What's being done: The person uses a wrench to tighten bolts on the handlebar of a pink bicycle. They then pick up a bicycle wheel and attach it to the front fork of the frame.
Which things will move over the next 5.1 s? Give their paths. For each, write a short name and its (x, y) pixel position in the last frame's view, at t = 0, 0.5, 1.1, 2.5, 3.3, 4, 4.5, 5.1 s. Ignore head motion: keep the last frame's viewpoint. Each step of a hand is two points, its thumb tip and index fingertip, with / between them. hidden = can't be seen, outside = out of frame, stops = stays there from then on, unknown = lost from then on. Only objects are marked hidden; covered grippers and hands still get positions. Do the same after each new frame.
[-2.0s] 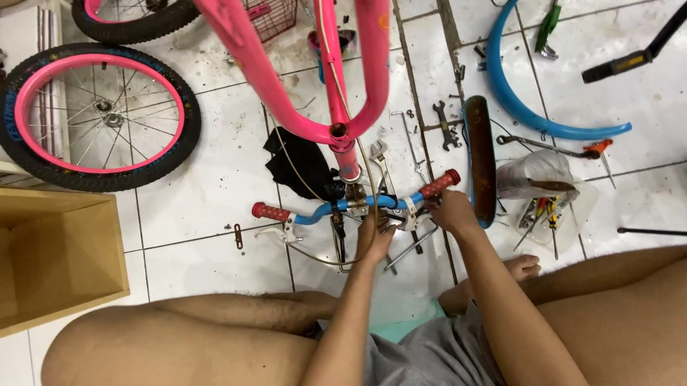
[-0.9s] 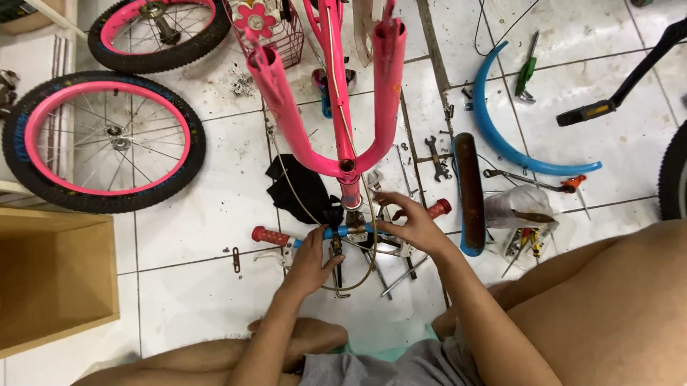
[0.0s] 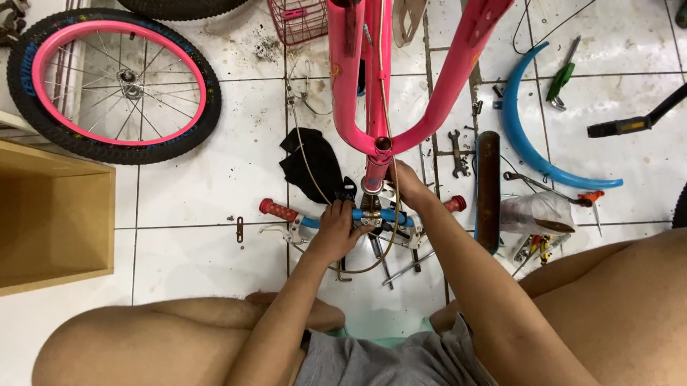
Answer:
left hand: (373, 225)/(354, 208) (371, 225)/(351, 208) (372, 225)/(352, 207) (352, 216)/(362, 212) (366, 213)/(372, 213) (371, 215)/(373, 215) (359, 223)/(361, 221) (273, 226)/(265, 226)
right hand: (383, 156)/(377, 166) (398, 203)/(404, 197) (394, 204)/(400, 200) (379, 217)/(384, 219) (390, 215)/(393, 216) (384, 207)/(382, 203) (389, 240)/(392, 226) (305, 257)/(318, 250)

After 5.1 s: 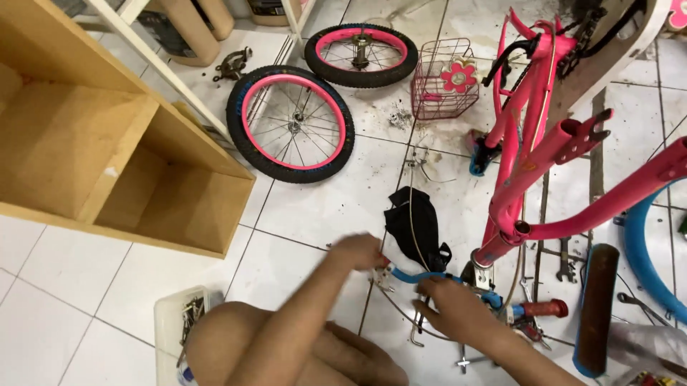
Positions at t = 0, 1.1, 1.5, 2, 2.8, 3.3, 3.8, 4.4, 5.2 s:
pink bicycle frame with fork and blue handlebar: (520, 229) (517, 209) stops
pink-rimmed wheel with black tire and blue lettering: (292, 124) (287, 123) (301, 141) (314, 152) (337, 151) (385, 117) (398, 146) (602, 25) hidden
left hand: (386, 266)/(376, 264) (269, 194)/(266, 187) (272, 196)/(255, 192) (268, 190)/(255, 203) (304, 164)/(293, 166) (346, 118)/(352, 140) (365, 182)/(372, 181) (519, 22)/(508, 71) unknown
right hand: (413, 303)/(425, 301) (274, 188)/(280, 160) (286, 204)/(287, 181) (290, 207)/(307, 188) (318, 157)/(332, 169) (352, 124)/(372, 145) (399, 305)/(415, 294) unknown

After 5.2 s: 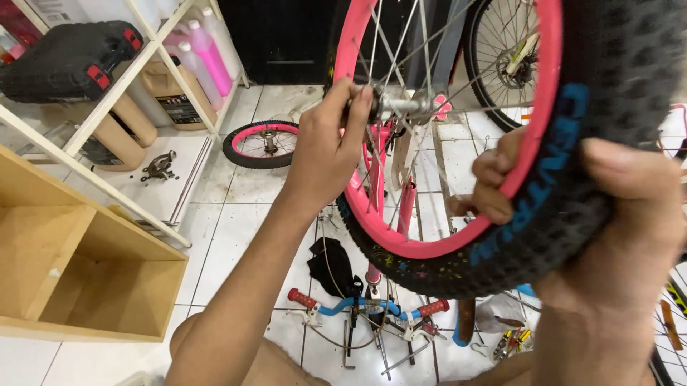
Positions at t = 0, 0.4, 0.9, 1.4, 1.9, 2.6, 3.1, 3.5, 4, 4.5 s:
pink-rimmed wheel with black tire and blue lettering: (435, 105) (455, 98) (387, 186) (384, 188) (392, 187) (398, 182) (437, 219) stops
left hand: (370, 96)/(364, 123) (399, 88)/(394, 112) (356, 182)/(356, 174) (354, 185)/(355, 183) (355, 187)/(354, 184) (353, 186)/(349, 183) (314, 246)/(313, 241) (283, 273)/(283, 264) (270, 331)/(258, 324) (266, 321)/(260, 313)
right hand: (600, 155)/(521, 158) (542, 162)/(513, 139) (373, 258)/(394, 252) (365, 255)/(386, 260) (383, 290)/(393, 246) (409, 236)/(405, 219) (368, 289)/(367, 284) (328, 289)/(331, 286) (292, 331)/(292, 324) (290, 337)/(289, 333)

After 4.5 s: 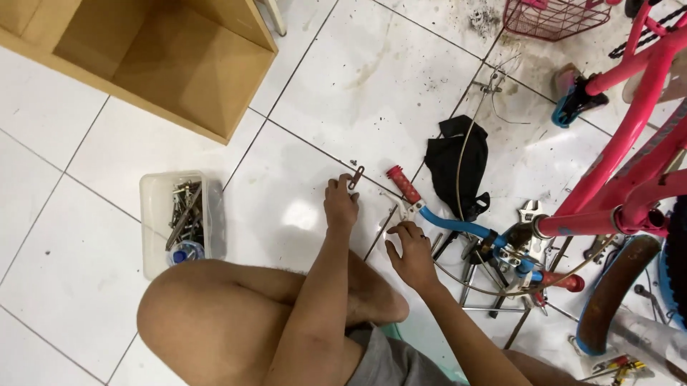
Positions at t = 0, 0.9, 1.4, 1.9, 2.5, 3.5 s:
pink bicycle frame with fork and blue handlebar: (623, 220) (623, 220) (623, 220) (640, 206) (609, 202) (636, 213)
left hand: (355, 194)/(349, 181) (404, 232)/(415, 196) (455, 283)/(461, 231) (486, 290)/(507, 234) (448, 265)/(452, 220) (488, 317)/(476, 232)
right hand: (389, 240)/(388, 233) (446, 281)/(445, 270) (527, 289)/(546, 279) (524, 291)/(538, 276) (547, 306)/(560, 280) (621, 330)/(583, 295)

